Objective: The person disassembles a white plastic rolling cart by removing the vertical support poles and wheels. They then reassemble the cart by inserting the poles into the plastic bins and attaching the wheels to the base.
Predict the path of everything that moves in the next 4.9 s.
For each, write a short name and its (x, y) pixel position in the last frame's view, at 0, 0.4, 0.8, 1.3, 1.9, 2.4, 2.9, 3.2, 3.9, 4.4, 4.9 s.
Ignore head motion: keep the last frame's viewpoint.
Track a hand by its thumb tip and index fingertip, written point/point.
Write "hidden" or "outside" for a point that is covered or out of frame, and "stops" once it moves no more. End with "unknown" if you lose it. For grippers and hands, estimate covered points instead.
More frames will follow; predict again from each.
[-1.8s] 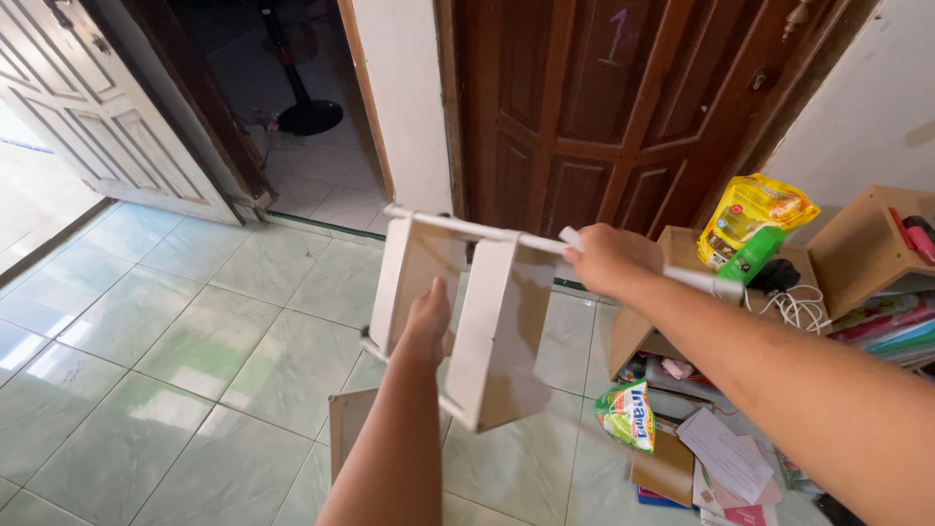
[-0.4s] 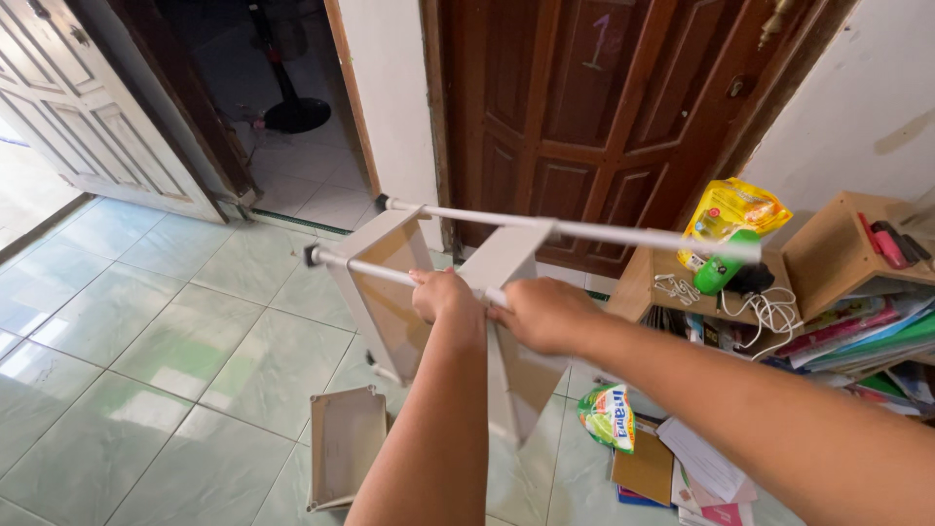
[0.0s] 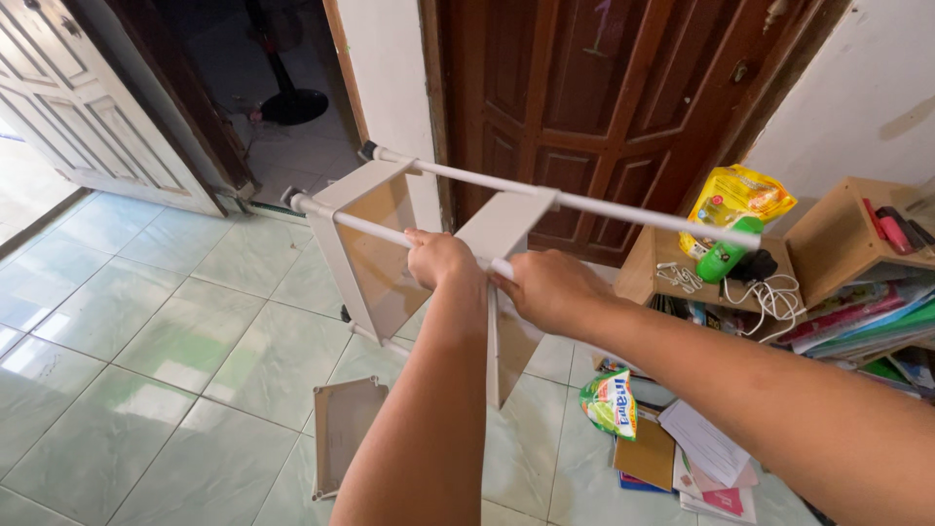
white plastic rolling cart frame: (438, 285) (448, 301) (442, 278) (430, 272) (430, 305) (451, 282) (455, 308) (438, 313) (433, 290) (356, 398) (244, 505)
white plastic pole: (584, 314) (630, 336) (643, 310) (621, 354) (630, 340) (606, 335) (636, 275) (617, 322) (605, 332) (478, 307) (416, 324)
white plastic pole: hidden hidden (643, 295) hidden hidden (664, 292) hidden hidden hidden (432, 314) (339, 359)
white plastic pole: (657, 219) (660, 234) (655, 185) (651, 251) (643, 238) (671, 193) (657, 220) (650, 231) (632, 256) (484, 250) (308, 317)
white plastic pole: hidden hidden hidden hidden hidden hidden hidden hidden hidden (533, 385) (394, 385)
left hand: (407, 232)/(449, 241) (409, 243)/(441, 253) (403, 248)/(438, 260) (405, 228)/(442, 242) (401, 234)/(436, 247) (421, 218)/(454, 229) (511, 284)/(474, 213) (492, 268)/(477, 240) (488, 261)/(468, 231) (393, 322)/(351, 325) (290, 411)/(239, 444)
right hand: (502, 286)/(521, 291) (500, 275)/(514, 296) (522, 284)/(521, 273) (499, 277)/(511, 296) (503, 263)/(509, 290) (522, 267)/(531, 270) (505, 250)/(527, 254) (495, 255)/(511, 274) (495, 253)/(516, 276) (437, 259)/(462, 283) (424, 285)/(432, 299)

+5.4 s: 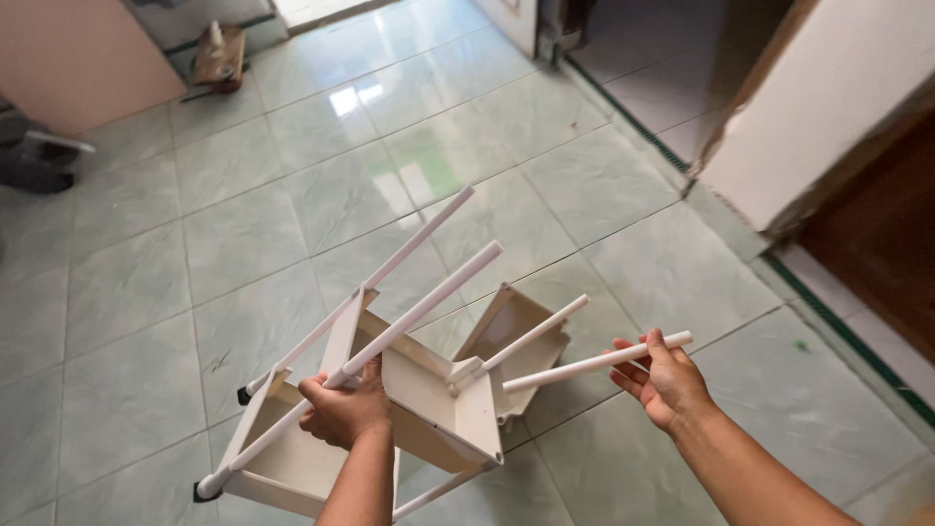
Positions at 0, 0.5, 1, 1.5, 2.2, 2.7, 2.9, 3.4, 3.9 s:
white plastic rolling cart frame: (358, 424) (306, 450) (290, 481) (279, 493) (285, 470) (296, 461) (307, 456) (320, 451) (320, 446)
cream plastic bin: (511, 348) (512, 353) (480, 401) (462, 384) (387, 389) (409, 414) (423, 426) stops
cream plastic bin: hidden hidden (423, 473) (423, 473) (423, 473) (423, 473) (423, 473) (423, 473) (455, 437)
white plastic pole: (596, 361) (514, 402) (537, 425) (480, 359) (454, 372) (485, 376) (537, 369) (515, 368) hidden
white plastic pole: (424, 307) (391, 357) (358, 359) (359, 388) (372, 374) (400, 381) (411, 380) (418, 370) (418, 368)
white plastic pole: (421, 237) (367, 322) (346, 353) (326, 381) (324, 363) (354, 358) (366, 355) stops
white plastic pole: (533, 333) (430, 392) (407, 431) (374, 432) hidden hidden hidden hidden hidden
left hand: (380, 352)/(324, 379) (345, 394)/(308, 422) (316, 390)/(290, 411) (327, 420)/(299, 440) (347, 417)/(331, 418) (357, 421)/(348, 419) (368, 417)/(360, 414) (379, 413)/(369, 410) (382, 410)/(371, 406)
right hand: (657, 332)/(641, 340) (502, 400)/(503, 396) (495, 427)/(499, 424) (476, 359)/(483, 358) (420, 358)/(419, 358) (460, 368)/(468, 369) (509, 335)/(516, 336) (504, 372)/(543, 350) (480, 368)/(518, 347)

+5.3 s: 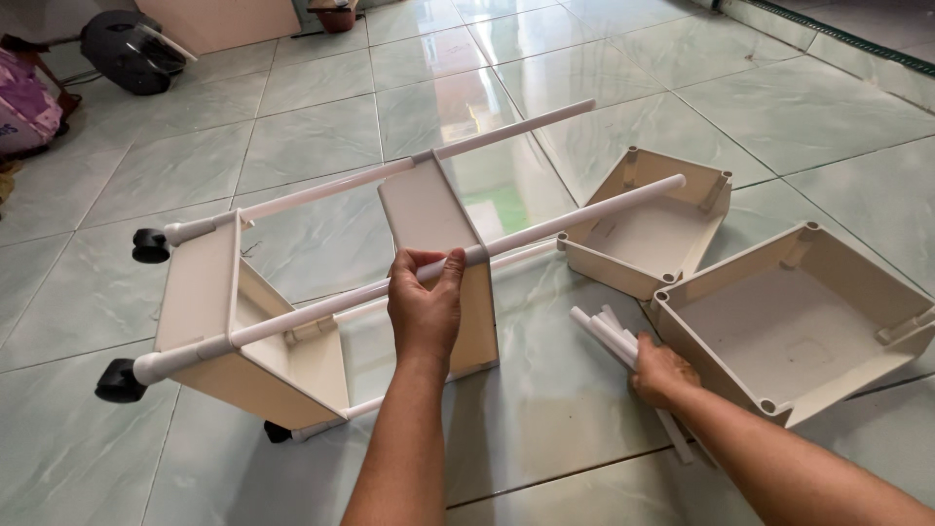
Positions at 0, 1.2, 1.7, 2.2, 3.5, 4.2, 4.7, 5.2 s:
white plastic rolling cart frame: (343, 300) (370, 255) (367, 236) (386, 227) (396, 225) (389, 221) (404, 217) (388, 219)
bunch of white plastic poles: (631, 365) (526, 403) stops
white plastic pole: (584, 215) (550, 295) (593, 381) (618, 411) (538, 354) hidden hidden hidden
white plastic pole: (514, 130) (580, 179) (545, 227) (591, 222) (603, 210) (590, 255) (578, 255) (613, 340)
white plastic pole: hidden hidden (536, 334) (534, 331) (537, 364) stops
left hand: (462, 250)/(440, 265) (452, 273)/(427, 229) (351, 257)/(354, 227) (409, 273)/(356, 224) (531, 335)/(520, 308) (485, 216)/(480, 182) (487, 203)/(483, 174) (452, 203)/(464, 171)
right hand: (632, 379)/(643, 342) (434, 268)/(452, 277) (530, 318)/(555, 346) (550, 365)/(545, 356) (574, 274)/(569, 257) (526, 195)/(513, 221) (516, 211)/(533, 231) (549, 309)/(570, 312)

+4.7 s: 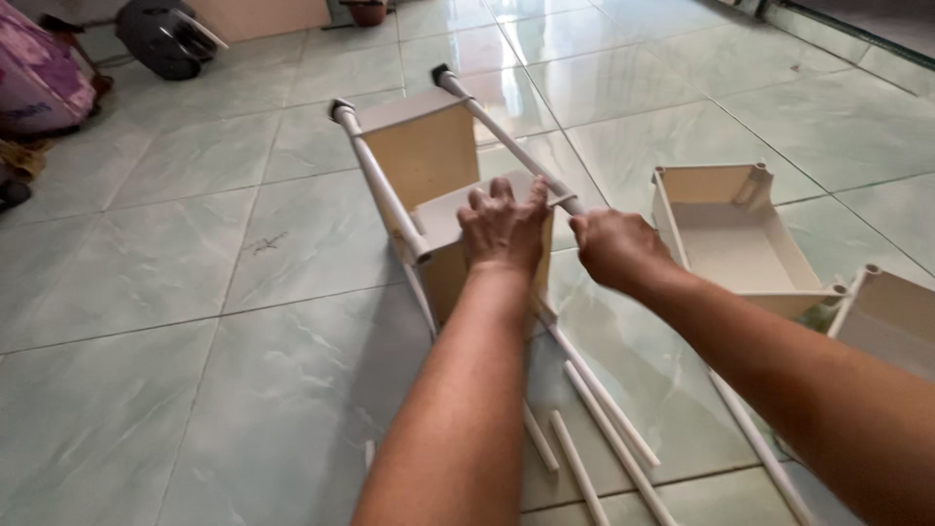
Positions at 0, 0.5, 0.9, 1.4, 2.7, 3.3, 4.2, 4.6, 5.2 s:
bunch of white plastic poles: (592, 453) (592, 453) (516, 520) (489, 523) (603, 437) (711, 430) (911, 403) stops
white plastic pole: (643, 270) (670, 364) (560, 480) hidden hidden hidden hidden hidden hidden
white plastic pole: (763, 450) (763, 450) (763, 450) (763, 450) (763, 450) (763, 450) (828, 490) (772, 412) hidden
left hand: (544, 210)/(540, 179) (507, 208)/(520, 174) (235, 500)/(156, 504) outside (429, 505)/(422, 492) (643, 327)/(640, 343) (658, 385)/(659, 379) (647, 379)/(649, 374) (634, 353)/(635, 341)
right hand: (577, 220)/(592, 242) (600, 325)/(622, 330) (484, 421)/(516, 405) (474, 456)/(491, 397) (579, 420)/(595, 391) (659, 379)/(638, 379) (733, 399)/(736, 388) (726, 355)/(728, 359) (742, 275)/(742, 261)

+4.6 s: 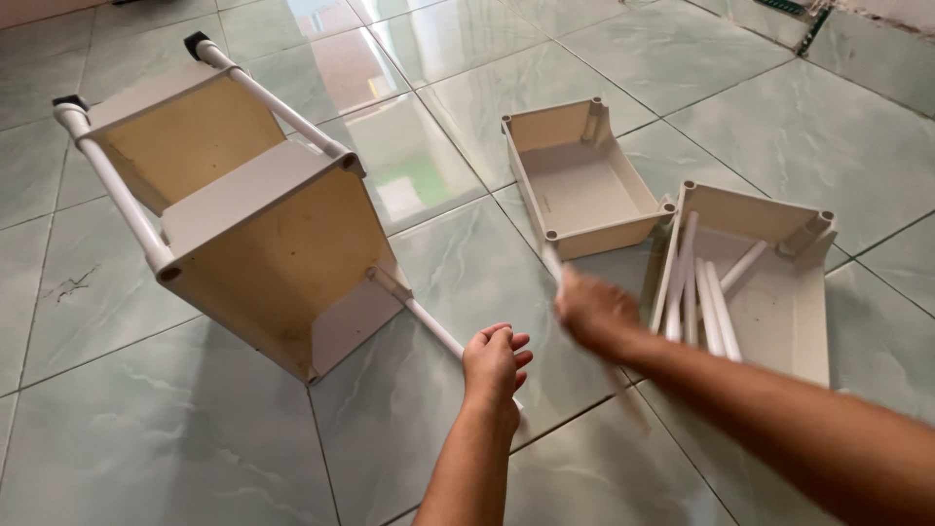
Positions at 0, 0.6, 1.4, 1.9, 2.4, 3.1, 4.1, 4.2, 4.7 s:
white plastic rolling cart frame: (241, 212) (241, 212) (253, 231) (247, 205) (227, 237) (258, 186) (404, 217) (398, 228) (444, 211)
white plastic pole: (460, 355) (460, 355) (460, 355) (445, 374) (482, 392) (469, 365) (665, 326) (687, 308) (706, 282)
left hand: (507, 334)/(511, 327) (486, 313)/(489, 299) (267, 309)/(151, 286) (375, 367)/(395, 376) (380, 327)/(393, 320) (376, 290)/(373, 293) (386, 363)/(374, 355) (417, 369)/(390, 368) (498, 356)/(433, 277)
right hand: (575, 292)/(579, 294) (573, 214)/(573, 201) (423, 268)/(437, 233) (439, 350)/(435, 367) (420, 326)/(407, 348) (402, 307)/(428, 340) (610, 264)/(616, 276) (648, 237)/(654, 248) (481, 276)/(523, 236)

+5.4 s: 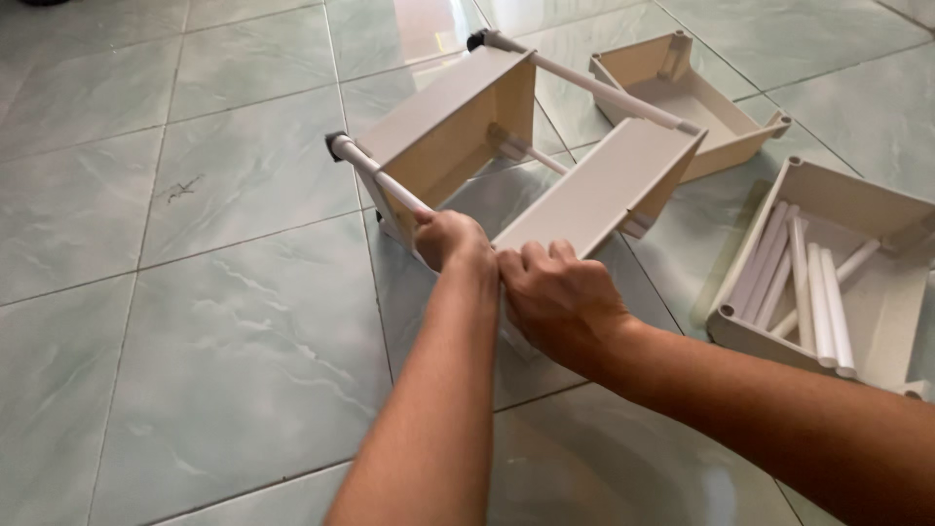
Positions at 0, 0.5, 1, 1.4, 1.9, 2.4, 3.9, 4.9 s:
white plastic rolling cart frame: (511, 175) (461, 187) (470, 213) (451, 229) (545, 168) (535, 157) (438, 168) (435, 160)
left hand: (413, 202)/(450, 209) (380, 216)/(417, 224) (359, 203)/(345, 220) (558, 270)/(557, 201) (500, 213)/(520, 235) (547, 213)/(560, 253) (474, 178)/(509, 198) (468, 206)/(452, 199)
right hand: (512, 285)/(520, 272) (506, 271)/(504, 296) (589, 230)/(592, 267) (575, 192)/(569, 198) (586, 190)/(580, 199) (654, 129)/(633, 157) (497, 119)/(497, 156) (492, 146)/(478, 176)

